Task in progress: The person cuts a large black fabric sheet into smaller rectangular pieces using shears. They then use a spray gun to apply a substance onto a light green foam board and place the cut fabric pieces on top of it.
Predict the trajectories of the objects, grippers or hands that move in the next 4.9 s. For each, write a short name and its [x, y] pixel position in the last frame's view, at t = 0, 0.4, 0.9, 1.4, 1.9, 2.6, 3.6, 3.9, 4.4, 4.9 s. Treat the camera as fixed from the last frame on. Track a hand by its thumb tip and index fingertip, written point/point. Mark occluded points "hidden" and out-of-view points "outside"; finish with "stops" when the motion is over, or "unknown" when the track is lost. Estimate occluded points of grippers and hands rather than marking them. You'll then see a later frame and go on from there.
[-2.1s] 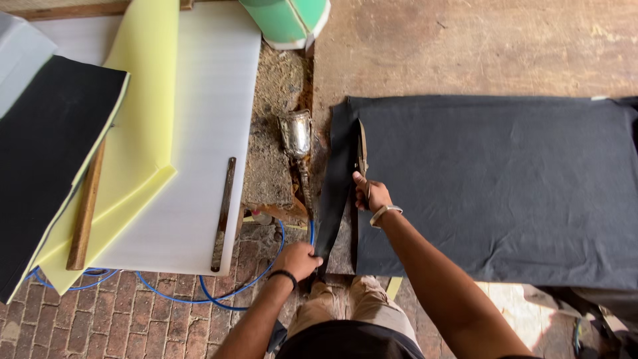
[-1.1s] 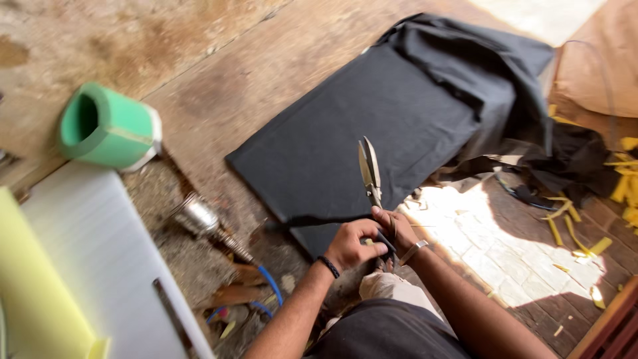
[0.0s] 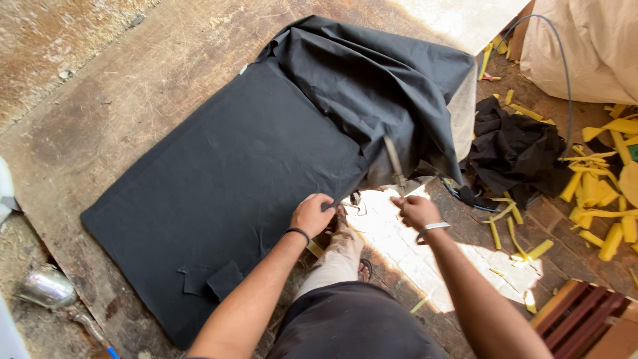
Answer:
large metal shears: [398, 175] [406, 162] [401, 178] [393, 184] [387, 186] [392, 176] [344, 148] [297, 117] [290, 98] [361, 99]
large black fabric sheet: [389, 90] [389, 90] [389, 90] [389, 90] [389, 90] [389, 90] [384, 97] [368, 86] [366, 74] [375, 63]
left hand: [332, 209]/[330, 201] [356, 152]/[358, 146] [354, 166]/[356, 156] [354, 168]/[350, 150] [354, 170]/[352, 151] [350, 170]/[341, 142] [339, 120]/[338, 110] [333, 114]/[333, 106] [289, 140]/[281, 127] [307, 152]/[292, 137]
right hand: [392, 199]/[400, 212] [403, 188]/[410, 201] [408, 203]/[419, 216] [415, 197]/[429, 214] [403, 205]/[412, 219] [404, 201]/[418, 204] [342, 165]/[361, 168] [323, 146]/[330, 145] [293, 114]/[312, 117] [369, 115]/[388, 118]

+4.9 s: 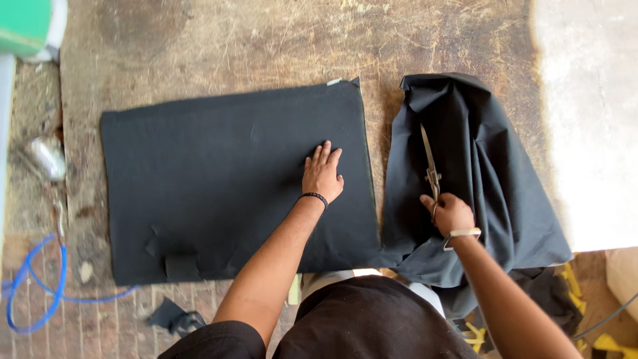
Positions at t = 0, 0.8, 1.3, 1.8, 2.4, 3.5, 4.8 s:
large metal shears: [432, 172] [480, 243] [474, 239] [480, 222] [417, 225] [297, 247] [239, 268]
large black fabric sheet: [474, 179] [546, 211] stops
black fabric strip: [174, 259] [174, 259] [174, 259] [174, 259] [174, 259] [191, 277] [244, 336]
left hand: [339, 175]/[338, 147] [416, 251]/[394, 257] [428, 246]/[428, 250] [435, 239]/[437, 242] [442, 231]/[440, 230] [240, 261]/[225, 256] [286, 257]/[288, 256]
right hand: [422, 196]/[436, 211] [513, 265]/[525, 257] [508, 255]/[520, 245] [523, 234]/[533, 226] [447, 234]/[462, 226] [322, 257]/[335, 250] [259, 277]/[280, 268]

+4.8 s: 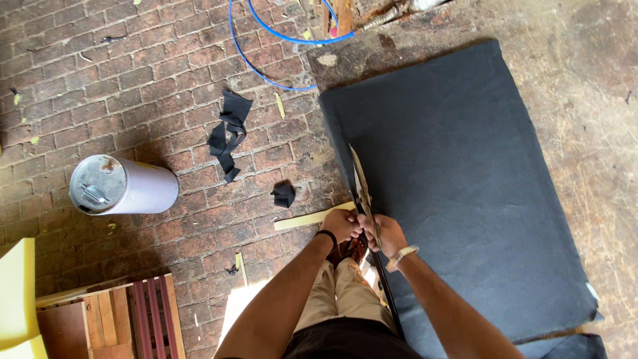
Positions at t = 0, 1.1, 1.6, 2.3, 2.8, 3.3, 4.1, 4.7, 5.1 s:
large metal shears: [363, 191] [410, 190] [459, 210] [457, 233] [420, 257] [401, 250] [374, 307] outside outside
black fabric-covered foam panel: [459, 194] [454, 199] [477, 204] [448, 62] [446, 139] [387, 146] [420, 196] stops
left hand: [360, 226]/[359, 227] [371, 218]/[351, 197] [419, 168]/[407, 148] [560, 19]/[592, 25] [525, 140]/[552, 126] [377, 212]/[389, 179] [344, 271]/[342, 256] [358, 329]/[353, 327] [369, 341]/[362, 340]
right hand: [361, 216]/[368, 232] [400, 216]/[399, 232] [443, 230]/[434, 244] [413, 249]/[402, 262] [393, 270]/[383, 282] [380, 267]/[376, 283] [358, 332]/[353, 340] outside outside

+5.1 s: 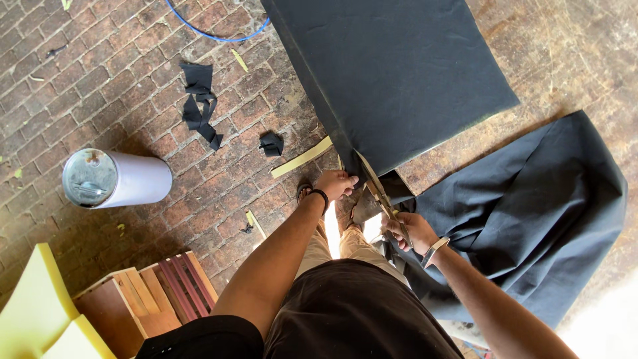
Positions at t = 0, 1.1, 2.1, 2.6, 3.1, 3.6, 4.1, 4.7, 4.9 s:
large metal shears: [381, 195] [310, 88] outside outside outside outside outside outside outside
black fabric-covered foam panel: [389, 65] [389, 65] [389, 65] [374, 34] outside outside outside hidden hidden
narrow black fabric strip: [347, 160] [290, 90] [251, 48] [217, 34] [217, 34] hidden hidden hidden hidden
left hand: [357, 178]/[353, 184] [287, 79]/[279, 88] [278, 105]/[270, 113] outside/[281, 7] outside outside outside outside outside
right hand: [384, 222]/[386, 231] [315, 110]/[322, 122] [226, 9]/[242, 18] outside/[298, 4] outside outside outside outside [280, 52]/[282, 59]

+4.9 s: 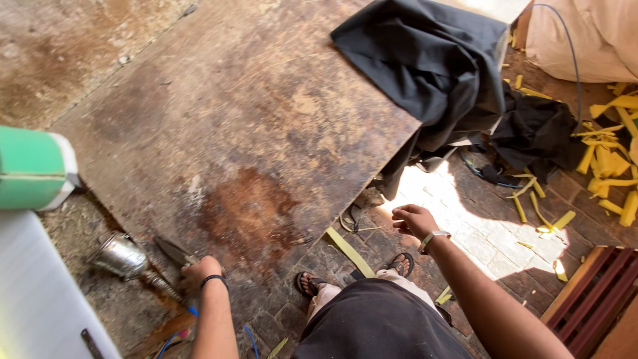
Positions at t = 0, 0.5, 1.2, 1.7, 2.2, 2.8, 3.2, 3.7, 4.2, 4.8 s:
large metal shears: [179, 255] hidden hidden hidden hidden hidden hidden hidden [141, 211] [141, 211]
large black fabric sheet: [429, 65] [429, 65] [418, 46] [422, 32] [438, 25] [420, 4] stops
light green foam board with gray backing: hidden outside outside outside outside outside outside outside [520, 82] [242, 50]
left hand: [206, 265]/[188, 272] [347, 156]/[329, 140] [472, 59]/[452, 32] outside outside [617, 138]/[622, 132] [606, 167]/[602, 159] [635, 137]/outside [418, 131]/[408, 132] [200, 130]/[197, 136]
right hand: [396, 211]/[394, 213] [472, 183]/[467, 186] [552, 153]/[544, 158] [570, 126]/[563, 133] [609, 186]/[601, 189] [620, 264]/[604, 270] outside outside [486, 62]/[455, 80] [304, 113]/[299, 102]

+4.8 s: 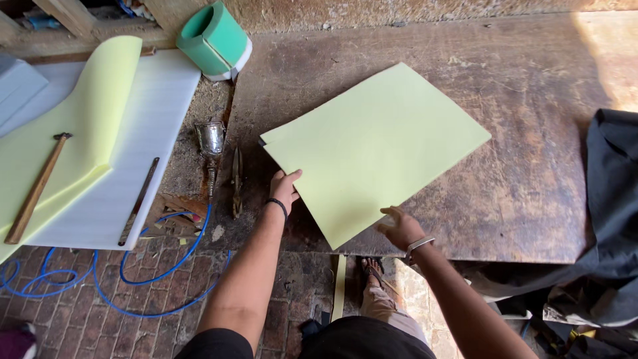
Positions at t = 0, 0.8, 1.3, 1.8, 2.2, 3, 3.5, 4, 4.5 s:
light green foam board with gray backing: [374, 150] [364, 176] [381, 183] stops
metal spray gun: [211, 148] [211, 148] [211, 148] [201, 150] [208, 150] [216, 103] [297, 110] [318, 126] [392, 116]
blue air hose: [179, 264] [179, 264] [179, 264] [179, 264] [179, 264] [179, 264] [234, 235] [255, 241] [300, 241]
left hand: [301, 169]/[298, 168] [270, 195]/[273, 180] [270, 187]/[261, 175] [216, 189]/[204, 188] [226, 182]/[222, 188] [231, 168]/[223, 157] [226, 247]/[228, 244] [240, 243]/[237, 238] [289, 247]/[279, 247]
right hand: [374, 225]/[381, 213] [351, 182]/[357, 168] [333, 190]/[344, 180] [276, 203]/[284, 195] [264, 210]/[275, 203] [211, 151]/[239, 136] [298, 141]/[302, 135] [315, 159]/[318, 157] [377, 146]/[382, 145]

